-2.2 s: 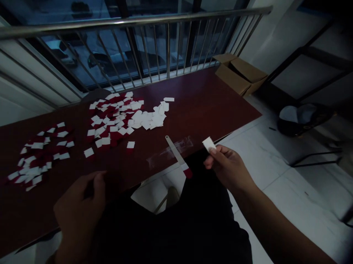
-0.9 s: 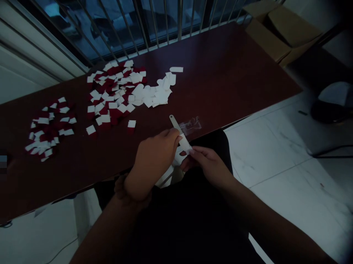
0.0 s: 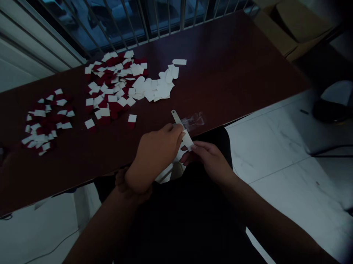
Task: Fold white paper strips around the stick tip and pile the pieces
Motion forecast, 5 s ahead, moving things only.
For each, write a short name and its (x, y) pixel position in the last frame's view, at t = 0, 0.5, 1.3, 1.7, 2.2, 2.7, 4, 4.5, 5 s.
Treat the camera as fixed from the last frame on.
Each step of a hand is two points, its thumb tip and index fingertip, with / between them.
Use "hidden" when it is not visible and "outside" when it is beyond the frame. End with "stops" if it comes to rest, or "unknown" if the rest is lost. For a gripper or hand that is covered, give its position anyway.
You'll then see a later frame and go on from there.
white rounded paper strip: (186, 139) (187, 139) (188, 141) (188, 141) (188, 141) (189, 142) (190, 143) (191, 146) hidden
left hand: (181, 135)/(177, 135) (182, 137)/(181, 131) (179, 142)/(183, 140) (184, 147)/(183, 142) (181, 148)/(186, 137) (180, 150)/(187, 136) (180, 142)/(189, 141) (182, 147)/(191, 147) (193, 150)/(193, 156)
right hand: (190, 145)/(183, 151) (188, 143)/(182, 149) (193, 140)/(187, 145) (196, 145)/(191, 142) (198, 144)/(194, 145) (194, 145)/(189, 151) (191, 145)/(185, 152) (193, 144)/(186, 152) (196, 147)/(196, 161)

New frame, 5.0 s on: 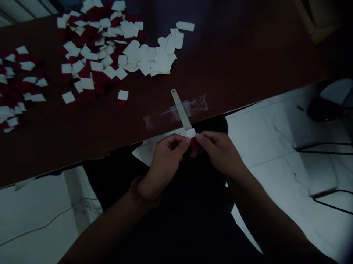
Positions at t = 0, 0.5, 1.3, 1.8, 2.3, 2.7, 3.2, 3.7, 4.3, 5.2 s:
left hand: (192, 137)/(190, 144) (192, 138)/(188, 145) (188, 139)/(193, 139) (194, 140)/(196, 138) (192, 136)/(192, 138) (193, 133)/(195, 133) (194, 131)/(194, 139) (187, 135)/(189, 137) (191, 139)/(191, 142) (188, 138)/(188, 145)
right hand: (195, 134)/(194, 150) (196, 140)/(191, 149) (197, 135)/(192, 146) (194, 138)/(187, 148) (196, 136)/(192, 146) (195, 135)/(193, 143) (197, 138)/(191, 145) (192, 137)/(194, 147) (194, 137)/(189, 150) (197, 137)/(194, 147)

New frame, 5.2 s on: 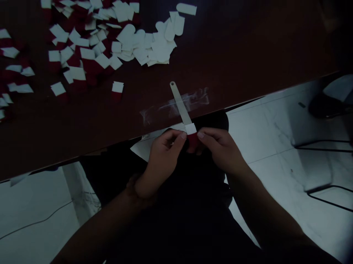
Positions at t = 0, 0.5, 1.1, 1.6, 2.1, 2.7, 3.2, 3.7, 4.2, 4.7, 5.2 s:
left hand: (187, 134)/(187, 141) (189, 132)/(189, 135) (188, 129)/(187, 136) (190, 131)/(192, 138) (190, 129)/(192, 135) (190, 129)/(197, 129) (189, 129)/(187, 136) (190, 130)/(190, 138) (189, 129)/(189, 138) (184, 135)/(184, 138) (181, 138)/(189, 127)
right hand: (196, 133)/(193, 144) (200, 129)/(192, 122) (203, 129)/(193, 124) (199, 132)/(187, 126) (199, 129)/(188, 128) (202, 128)/(203, 120) (194, 133)/(193, 145) (195, 132)/(196, 147) (196, 132)/(194, 148) (192, 138)/(187, 147) (190, 131)/(186, 143)

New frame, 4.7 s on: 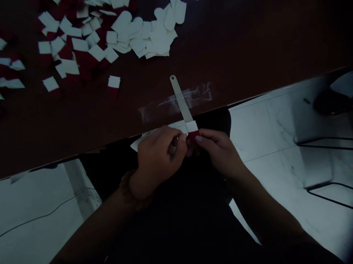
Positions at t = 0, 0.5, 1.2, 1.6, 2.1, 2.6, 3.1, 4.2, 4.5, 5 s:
red sleeve with white cuff: (193, 132) (194, 132) (204, 169) (192, 187) (139, 173) (83, 100) stops
red sleeve with white cuff: hidden hidden hidden hidden hidden hidden hidden outside (124, 176) (191, 149)
left hand: (185, 134)/(185, 136) (181, 136)/(190, 125) (189, 163)/(199, 157) (188, 191)/(199, 178) (109, 172)/(128, 154) (61, 171)/(81, 167) (17, 146)/(25, 134) outside (125, 162)/(132, 155) (192, 147)/(191, 150)
right hand: (193, 136)/(188, 146) (191, 129)/(186, 141) (201, 161)/(199, 182) (188, 185)/(185, 217) (128, 177)/(138, 204) (86, 111)/(106, 128) (102, 126)/(98, 111) (102, 129)/(94, 112) (110, 159)/(92, 157) (196, 151)/(194, 147)

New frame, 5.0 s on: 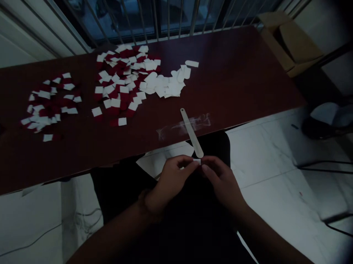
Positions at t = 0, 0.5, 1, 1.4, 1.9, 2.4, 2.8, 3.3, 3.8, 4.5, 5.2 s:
red sleeve with white cuff: (198, 164) (202, 159) (202, 157) (202, 154) (200, 151) (199, 150) (200, 150) (198, 148) (198, 148) (198, 150) (199, 152)
left hand: (198, 161)/(198, 164) (204, 156)/(202, 161) (203, 148)/(199, 150) (202, 147)/(198, 153) (199, 147)/(198, 154) (191, 141)/(193, 145) (197, 143)/(198, 150) (193, 141)/(195, 148) (195, 141)/(196, 149) (198, 146)/(198, 150) (196, 148)/(201, 152)
right hand: (202, 165)/(200, 161) (203, 157)/(203, 159) (205, 146)/(204, 153) (201, 146)/(201, 153) (203, 148)/(202, 157) (202, 153)/(202, 162) (202, 145)/(201, 150) (204, 138)/(204, 143) (197, 139)/(198, 143) (200, 149)/(202, 162) (212, 129)/(206, 134)

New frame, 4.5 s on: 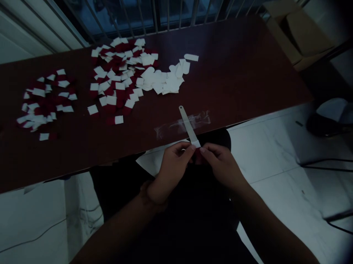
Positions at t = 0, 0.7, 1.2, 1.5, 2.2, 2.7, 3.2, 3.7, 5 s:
white rounded paper strip: hidden hidden hidden (177, 87) (208, 143) (193, 136) (193, 136) (194, 138) (195, 143)
left hand: (196, 144)/(197, 149) (194, 146)/(199, 151) (197, 147)/(203, 149) (197, 148)/(202, 150) (192, 152)/(193, 156) (188, 136)/(189, 137) (192, 128)/(192, 130) (191, 139)/(196, 134) (188, 140)/(194, 143)
right hand: (199, 148)/(201, 160) (211, 126)/(205, 132) (173, 96)/(167, 83) (177, 85)/(172, 84) (207, 143)/(212, 132) (214, 144)/(212, 148) (196, 143)/(188, 148) (194, 140)/(188, 147) (195, 143)/(189, 151)

